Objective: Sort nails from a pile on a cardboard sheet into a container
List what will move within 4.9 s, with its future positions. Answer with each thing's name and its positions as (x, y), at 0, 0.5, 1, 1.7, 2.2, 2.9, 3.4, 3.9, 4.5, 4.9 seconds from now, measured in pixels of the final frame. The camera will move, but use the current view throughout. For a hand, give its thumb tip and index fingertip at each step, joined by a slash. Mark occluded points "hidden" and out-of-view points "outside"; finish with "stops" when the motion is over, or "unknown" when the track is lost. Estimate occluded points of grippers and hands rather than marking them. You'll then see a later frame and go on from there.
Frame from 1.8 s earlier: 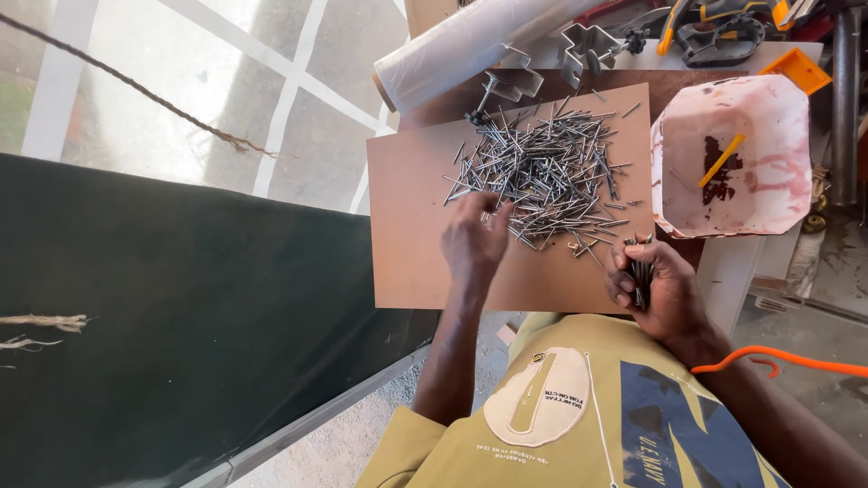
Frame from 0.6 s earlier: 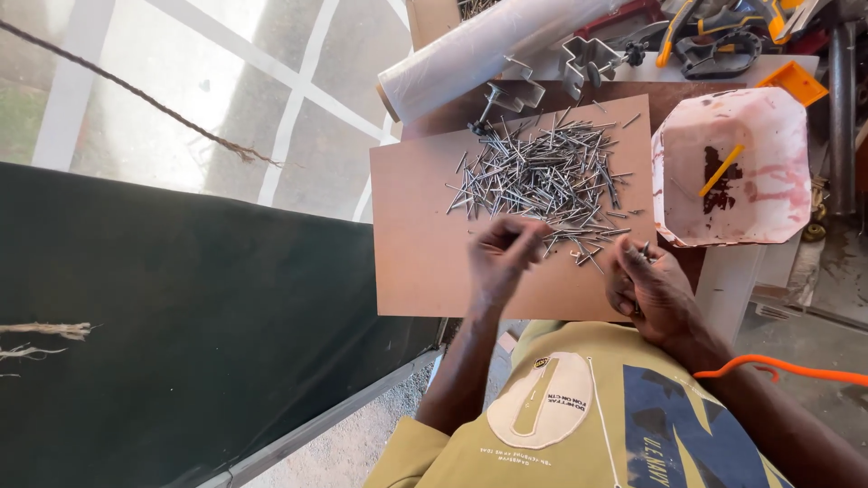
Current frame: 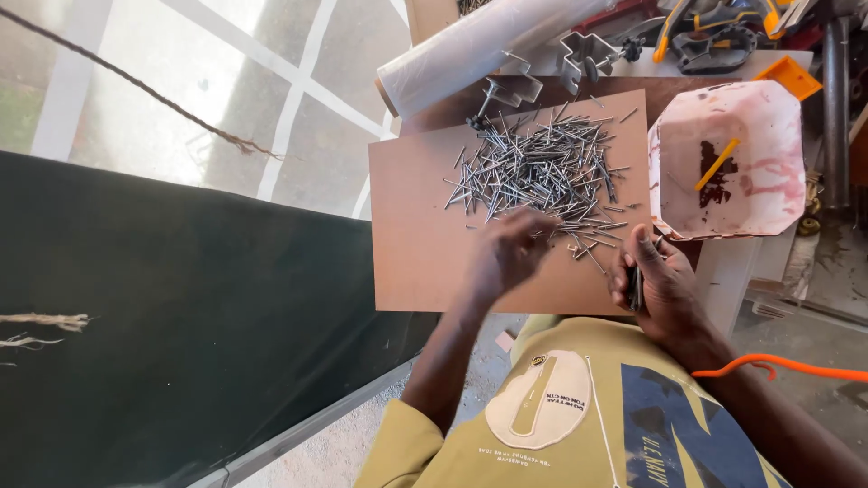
bunch of steel nails: (637, 281) (646, 278) (645, 275) (641, 280) (626, 273) (623, 286) (640, 262) (644, 262) (636, 261) (630, 269)
left hand: (551, 240)/(562, 228) (516, 204)/(517, 200) (513, 202)/(507, 196) (511, 177)/(507, 173) (589, 235)/(581, 232) (625, 272)/(616, 270) (501, 192)/(487, 201) (486, 203)/(483, 207) (495, 219)/(490, 216) (487, 218)/(481, 215)
right hand: (641, 223)/(624, 260) (630, 230)/(632, 261) (629, 227)/(630, 257) (621, 229)/(624, 258) (615, 225)/(611, 254) (631, 223)/(612, 257) (618, 231)/(613, 265) (618, 238)/(622, 267) (607, 238)/(611, 267) (605, 239)/(605, 263)

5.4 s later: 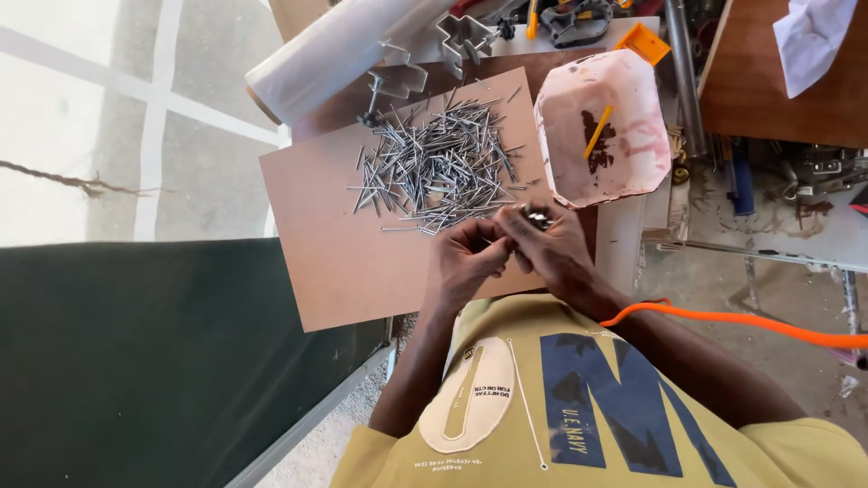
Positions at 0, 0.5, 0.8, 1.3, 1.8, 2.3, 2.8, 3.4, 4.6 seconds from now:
bunch of steel nails: (537, 220) (598, 109) (559, 133) (558, 140) stops
bunch of steel nails: hidden hidden hidden hidden hidden (489, 240) (506, 253) (486, 245) (462, 239)
left hand: (514, 241)/(507, 236) (378, 218)/(374, 212) (385, 235)/(387, 230) (375, 224)/(371, 222) (402, 229)/(396, 222) (389, 236)/(383, 232) (485, 265)/(478, 259) (420, 220)/(418, 211) (444, 244)/(443, 242)
right hand: (504, 210)/(507, 222) (582, 111)/(582, 122) (554, 147)/(560, 137) (496, 222)/(503, 234) (484, 237)/(494, 234) (468, 242)/(473, 248) (505, 219)/(492, 248) (486, 208)/(475, 240) (436, 215)/(433, 227)

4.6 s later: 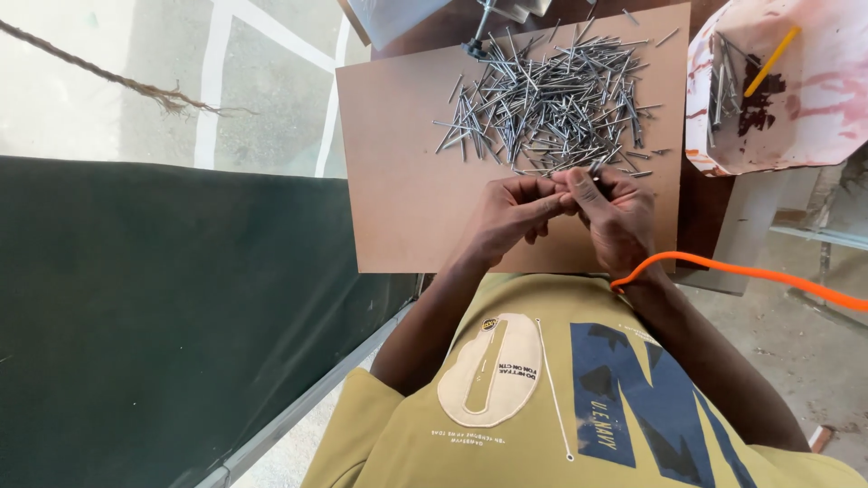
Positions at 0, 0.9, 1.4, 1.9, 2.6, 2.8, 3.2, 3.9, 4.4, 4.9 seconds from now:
bunch of steel nails: (594, 197) (652, 217) (625, 206) (631, 166) (575, 202) (580, 206) (599, 198) (603, 196) (602, 200) (598, 204)
steel nail: hidden hidden hidden hidden hidden hidden (576, 223) (538, 230) (534, 203) (572, 197)
left hand: (569, 201)/(565, 199) (542, 165)/(535, 166) (537, 152)/(535, 150) (571, 181)/(566, 170) (582, 162)/(572, 158) (587, 162)/(577, 158) (585, 224)/(562, 218) (524, 254)/(522, 247) (531, 232)/(526, 230) (574, 211)/(561, 205)
right hand: (567, 165)/(555, 180) (665, 173)/(642, 205) (647, 154)/(623, 194) (609, 133)/(586, 155) (571, 167)/(543, 173) (580, 171)/(555, 179) (605, 152)/(586, 181) (607, 143)/(590, 173) (605, 147)/(596, 195) (604, 146)/(588, 187)

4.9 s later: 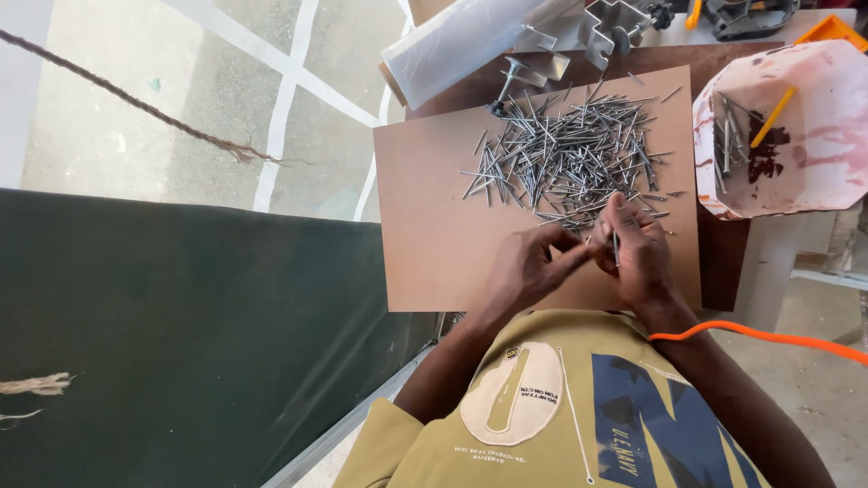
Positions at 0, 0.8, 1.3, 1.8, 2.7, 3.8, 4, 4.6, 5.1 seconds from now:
bunch of steel nails: (616, 245) (635, 243) (631, 245) (643, 260) (627, 259) (637, 258) (629, 250) (654, 258) (650, 261)
left hand: (593, 250)/(581, 246) (511, 206)/(501, 211) (574, 243)/(562, 234) (550, 252)/(543, 245) (576, 260)/(571, 257) (598, 236)/(593, 229) (595, 235)/(590, 225) (488, 193)/(476, 195) (509, 203)/(504, 201)
right hand: (618, 193)/(605, 229) (633, 197)/(626, 233) (643, 201)/(625, 229) (663, 202)/(642, 236) (638, 206)/(616, 235) (609, 223)/(612, 234) (624, 220)/(616, 232) (651, 225)/(642, 238) (649, 230)/(635, 237)

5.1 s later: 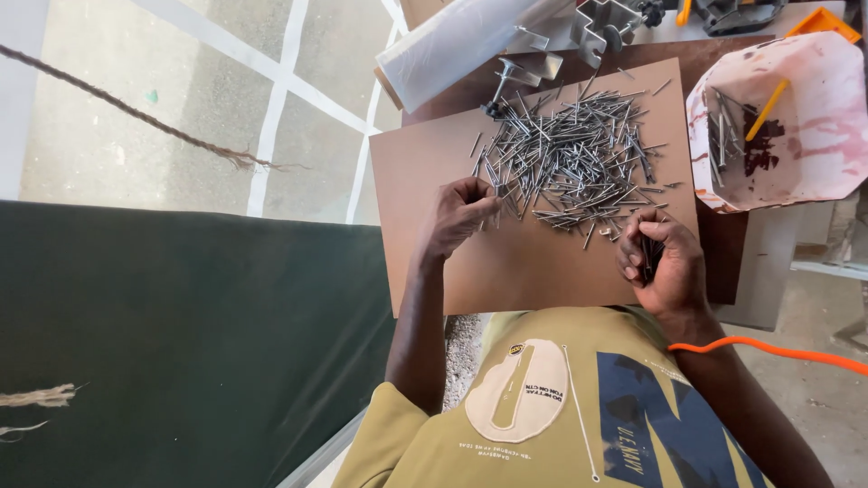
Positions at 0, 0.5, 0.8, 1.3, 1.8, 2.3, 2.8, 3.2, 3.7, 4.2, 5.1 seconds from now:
bunch of steel nails: (648, 256) (625, 218) (616, 236) (612, 237) (610, 246) (618, 249) (609, 251) (617, 244) (623, 241) (619, 242) (610, 249)
left hand: (507, 203)/(501, 201) (581, 240)/(576, 240) (594, 246)/(590, 245) (596, 239)/(591, 242) (606, 237)/(599, 234) (620, 257)/(627, 240) (611, 244)/(605, 203) (599, 216)/(578, 182) (486, 160)/(474, 164) (492, 165)/(483, 182) (518, 173)/(516, 173)
right hand: (645, 225)/(632, 232) (605, 193)/(593, 185) (598, 208)/(586, 207) (596, 206)/(582, 214) (626, 198)/(597, 223) (627, 196)/(613, 229) (615, 200)/(615, 244) (637, 198)/(594, 219) (627, 202)/(616, 227) (618, 202)/(611, 225) (610, 205)/(598, 228)

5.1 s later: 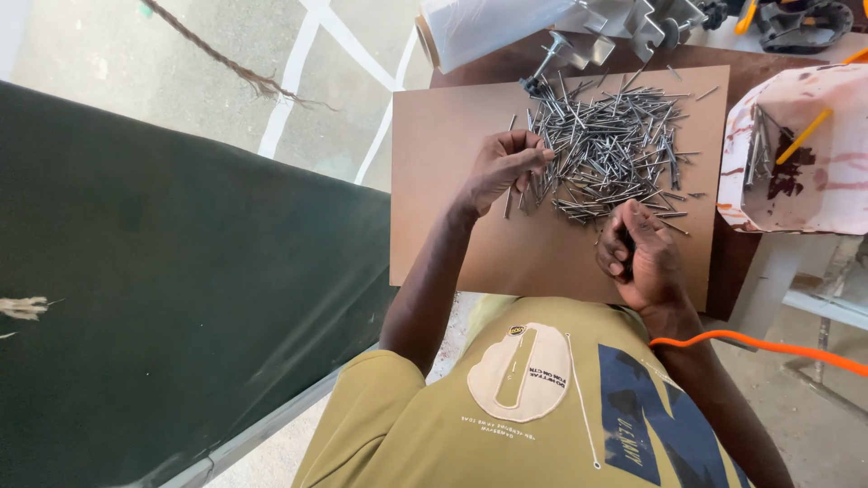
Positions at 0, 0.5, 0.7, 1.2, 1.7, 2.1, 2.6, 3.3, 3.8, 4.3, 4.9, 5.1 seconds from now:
left hand: (548, 155)/(545, 155) (602, 199)/(596, 201) (609, 211)/(599, 215) (607, 234)/(599, 235) (629, 255)/(620, 254) (632, 248)/(616, 249) (513, 193)/(500, 199) (534, 196)/(531, 198) (595, 249)/(586, 251) (616, 236)/(618, 233) (631, 242)/(646, 215) (636, 227)/(638, 189)
right hand: (634, 203)/(617, 224) (601, 217)/(594, 221) (612, 215)/(598, 224) (615, 209)/(608, 211) (654, 198)/(633, 222) (644, 198)/(623, 228) (645, 194)/(623, 230) (643, 196)/(623, 230) (602, 213)/(594, 219) (616, 207)/(603, 215) (625, 219)/(608, 238) (632, 211)/(602, 230)

